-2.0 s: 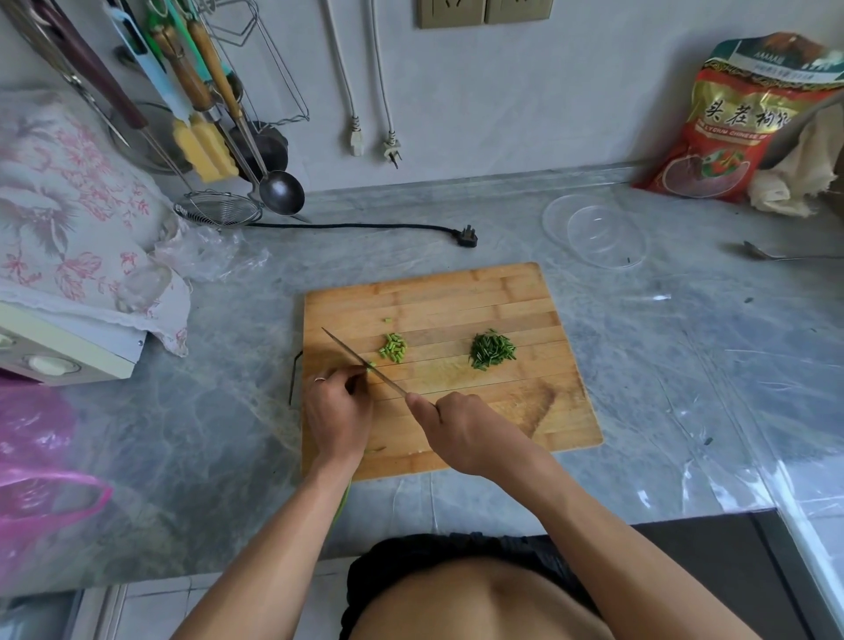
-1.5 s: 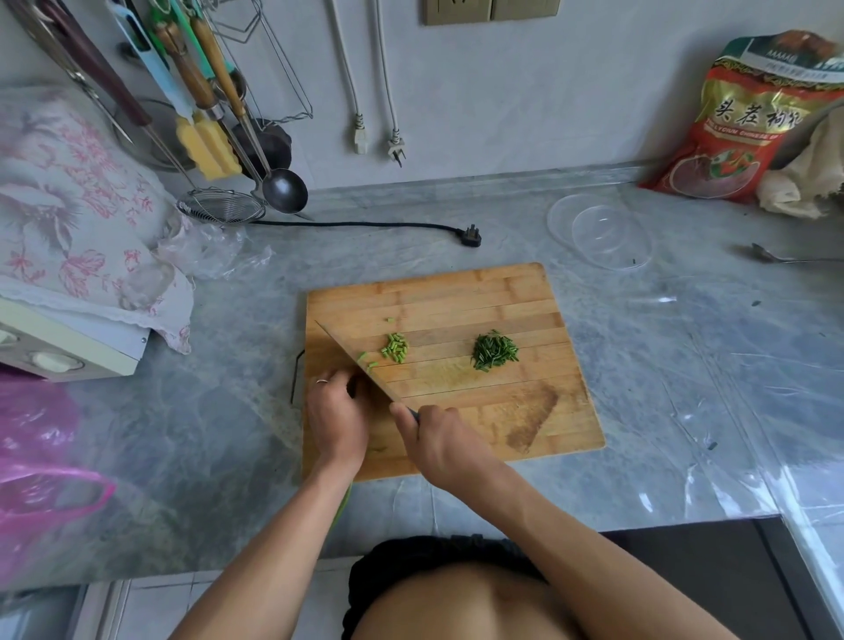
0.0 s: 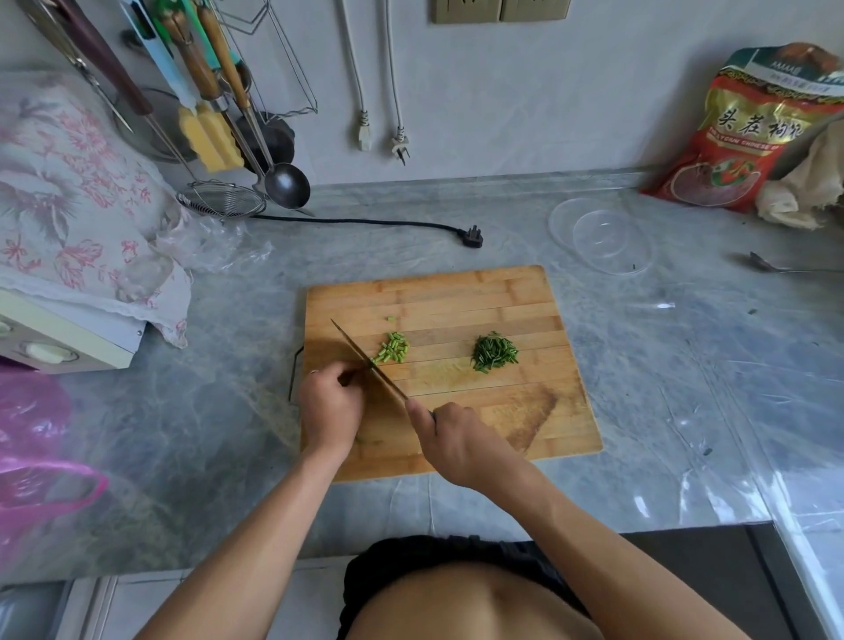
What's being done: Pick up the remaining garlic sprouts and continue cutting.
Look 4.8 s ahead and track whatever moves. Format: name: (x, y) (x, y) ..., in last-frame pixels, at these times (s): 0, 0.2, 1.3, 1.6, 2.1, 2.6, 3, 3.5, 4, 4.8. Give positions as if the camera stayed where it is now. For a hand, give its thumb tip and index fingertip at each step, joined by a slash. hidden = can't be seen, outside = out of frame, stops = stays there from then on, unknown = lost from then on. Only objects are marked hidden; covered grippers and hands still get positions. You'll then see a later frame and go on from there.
kitchen cleaver: (378, 372) (364, 359) (373, 380) (372, 377) (361, 371) (377, 359) (370, 374) (370, 368) (368, 350) (371, 378)
long garlic sprout: (357, 375) (356, 374) (354, 379) (356, 378) (353, 383) (356, 375) (353, 371) (354, 370) (295, 447) (288, 448)
left hand: (360, 372)/(367, 366) (357, 376)/(364, 372) (357, 381)/(365, 376) (359, 378)/(368, 375) (356, 385)/(362, 385) (355, 379)/(358, 377) (356, 370)/(362, 366) (356, 367)/(364, 364) (357, 371)/(363, 367) (354, 376)/(354, 373)
right hand: (407, 401)/(431, 442) (388, 391)/(410, 432) (408, 405)/(452, 450) (404, 402)/(436, 446) (383, 394)/(407, 434) (403, 385)/(434, 431) (403, 404)/(437, 448) (441, 439)/(433, 394) (400, 386)/(413, 388) (401, 410)/(440, 455)

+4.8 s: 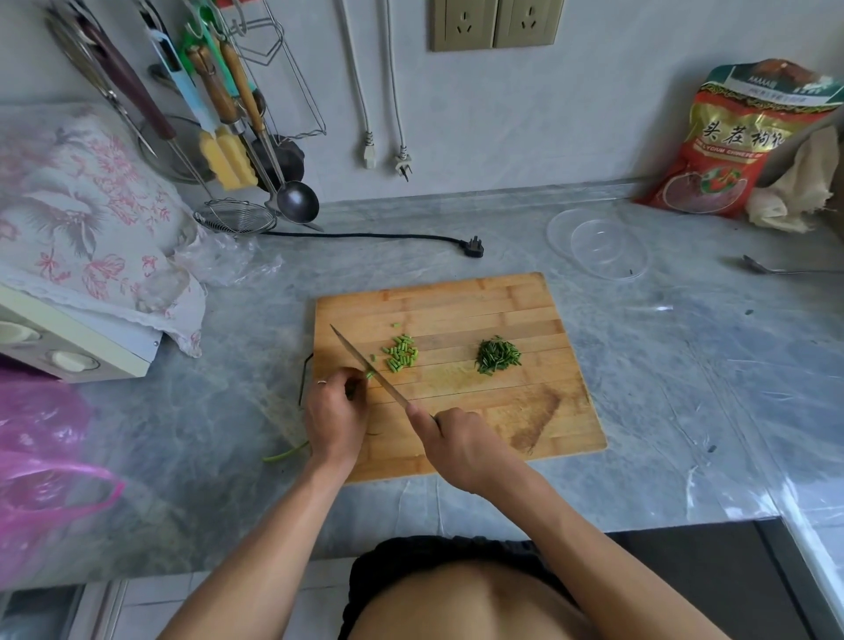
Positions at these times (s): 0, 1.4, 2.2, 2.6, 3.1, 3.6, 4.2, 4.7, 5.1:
kitchen cleaver: (378, 376) (379, 374) (369, 377) (389, 371) (376, 381) (373, 381) (397, 367) (375, 382) (370, 381)
long garlic sprout: (298, 450) (293, 436) (294, 434) (293, 434) (292, 426) stops
right hand: (408, 406)/(446, 450) (410, 404)/(431, 440) (407, 387)/(422, 446) (407, 394)/(427, 444) (403, 410)/(431, 453) (428, 400)/(421, 440) (415, 388)/(432, 444) (405, 411)/(431, 457) (400, 412)/(428, 455)

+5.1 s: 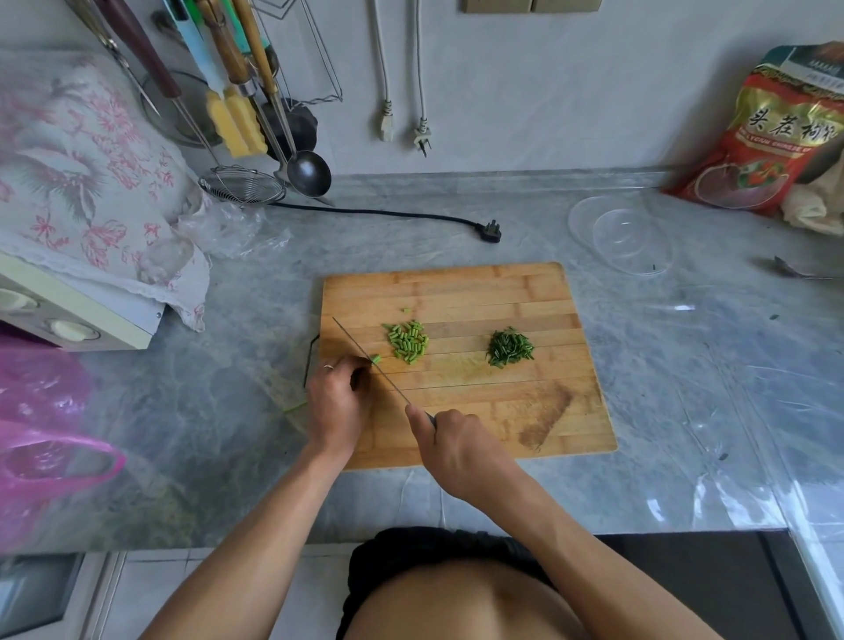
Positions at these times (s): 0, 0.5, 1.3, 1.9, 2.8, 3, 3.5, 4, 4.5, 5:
kitchen cleaver: (380, 371) (399, 365) (408, 368) (415, 362) (430, 380) (458, 388) (471, 423) (460, 422) (453, 417) (460, 419)
long garlic sprout: (301, 405) (296, 406) (352, 369) (342, 356) (317, 392) stops
short garlic sprout: hidden hidden (360, 366) (359, 366) (366, 411) (415, 408) (432, 395) (441, 391) stops
left hand: (363, 374)/(370, 366) (361, 372)/(366, 364) (344, 376)/(350, 362) (340, 366)/(346, 357) (371, 420)/(377, 412) (399, 428)/(405, 423) (420, 405)/(418, 401) (430, 404)/(439, 393) (417, 403)/(438, 393) (427, 395)/(430, 393)
right hand: (410, 405)/(436, 449) (420, 389)/(441, 444) (433, 392)/(450, 444) (439, 388)/(457, 440) (456, 408)/(476, 458) (483, 427)/(499, 483) (489, 480)/(492, 532) (478, 475)/(484, 527) (465, 468)/(465, 519) (471, 469)/(470, 527)

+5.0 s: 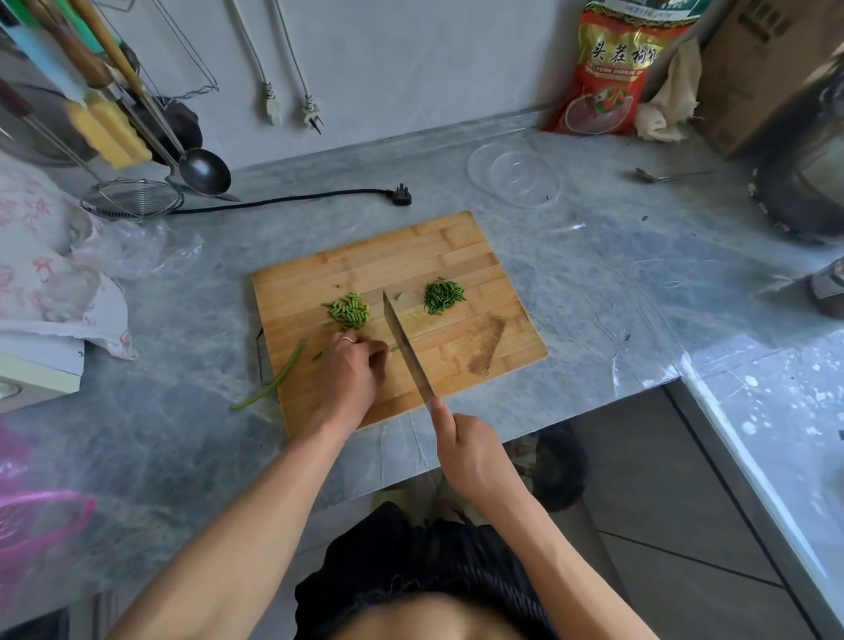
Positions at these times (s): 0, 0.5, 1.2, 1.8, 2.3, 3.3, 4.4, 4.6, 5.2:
kitchen cleaver: (413, 362) (396, 361) (412, 356) (383, 357) (408, 343) (312, 330) (323, 351) (335, 357) (320, 364)
left hand: (381, 355)/(383, 353) (370, 356)/(383, 353) (368, 359)/(368, 340) (364, 351)/(376, 348) (375, 353)/(376, 347) (225, 361)/(232, 352) (277, 388)/(272, 379) (290, 386)/(295, 382) (317, 371)/(322, 372)
right hand: (432, 398)/(444, 447) (408, 398)/(426, 446) (426, 384)/(438, 438) (396, 394)/(403, 444) (419, 373)/(419, 425) (335, 360)/(358, 410) (346, 382)/(364, 430) (358, 389)/(375, 436) (342, 393)/(350, 435)

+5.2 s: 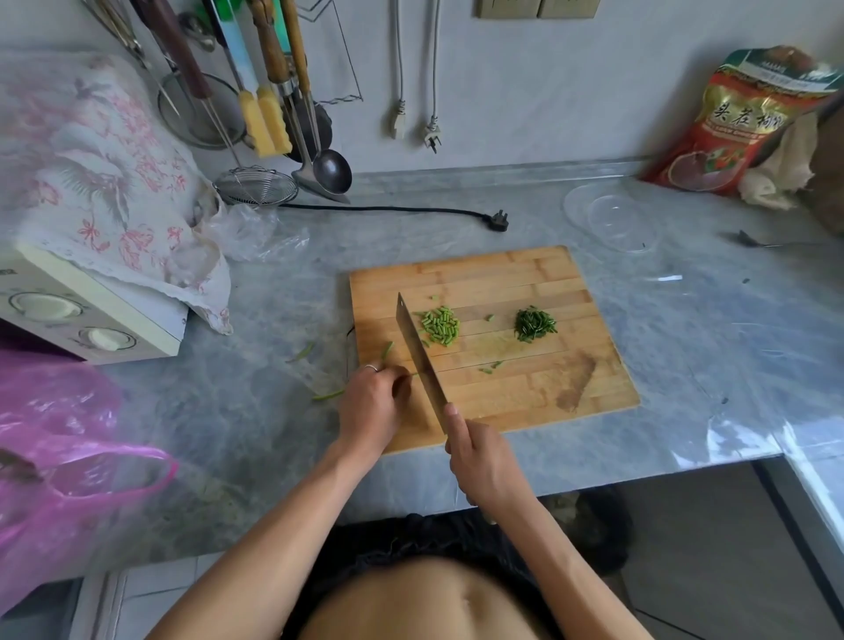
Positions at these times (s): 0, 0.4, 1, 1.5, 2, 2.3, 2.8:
kitchen cleaver: (426, 369) (416, 359) (446, 299) (525, 333) (548, 321) (542, 314) (495, 324)
left hand: (406, 377)/(409, 378) (407, 379)/(412, 384) (404, 357)/(413, 378) (471, 370)/(469, 347) (475, 331)/(479, 309) (472, 340)/(487, 322) (467, 337)/(435, 305)
right hand: (447, 402)/(444, 447) (435, 396)/(448, 440) (467, 333)/(464, 389) (538, 374)/(529, 423) (561, 360)/(544, 413) (557, 351)/(539, 404) (510, 355)/(511, 409)

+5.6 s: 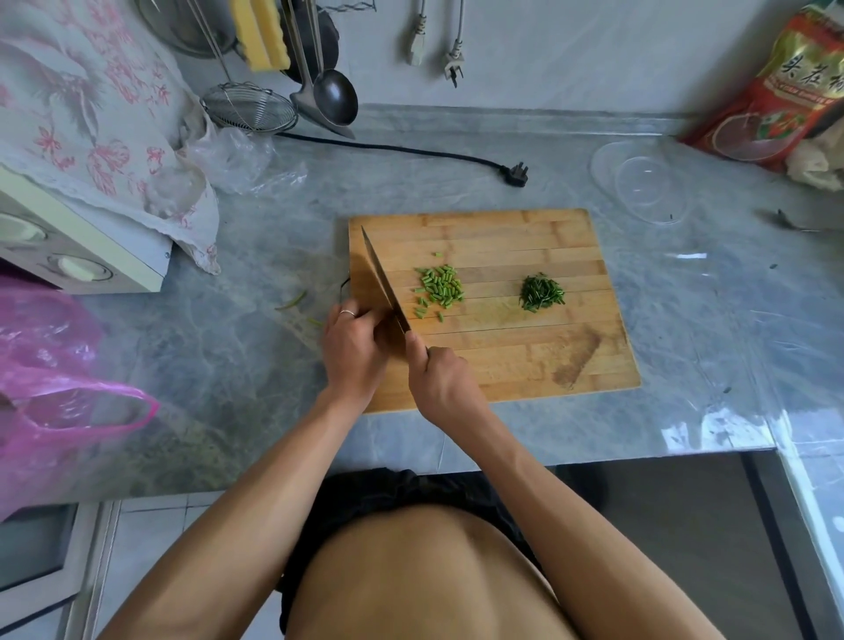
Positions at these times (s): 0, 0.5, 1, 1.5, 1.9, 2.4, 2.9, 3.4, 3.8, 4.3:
kitchen cleaver: hidden (396, 302) (391, 304) (387, 297) (413, 294) (394, 301) (400, 290) (397, 306) (392, 299) (395, 296)

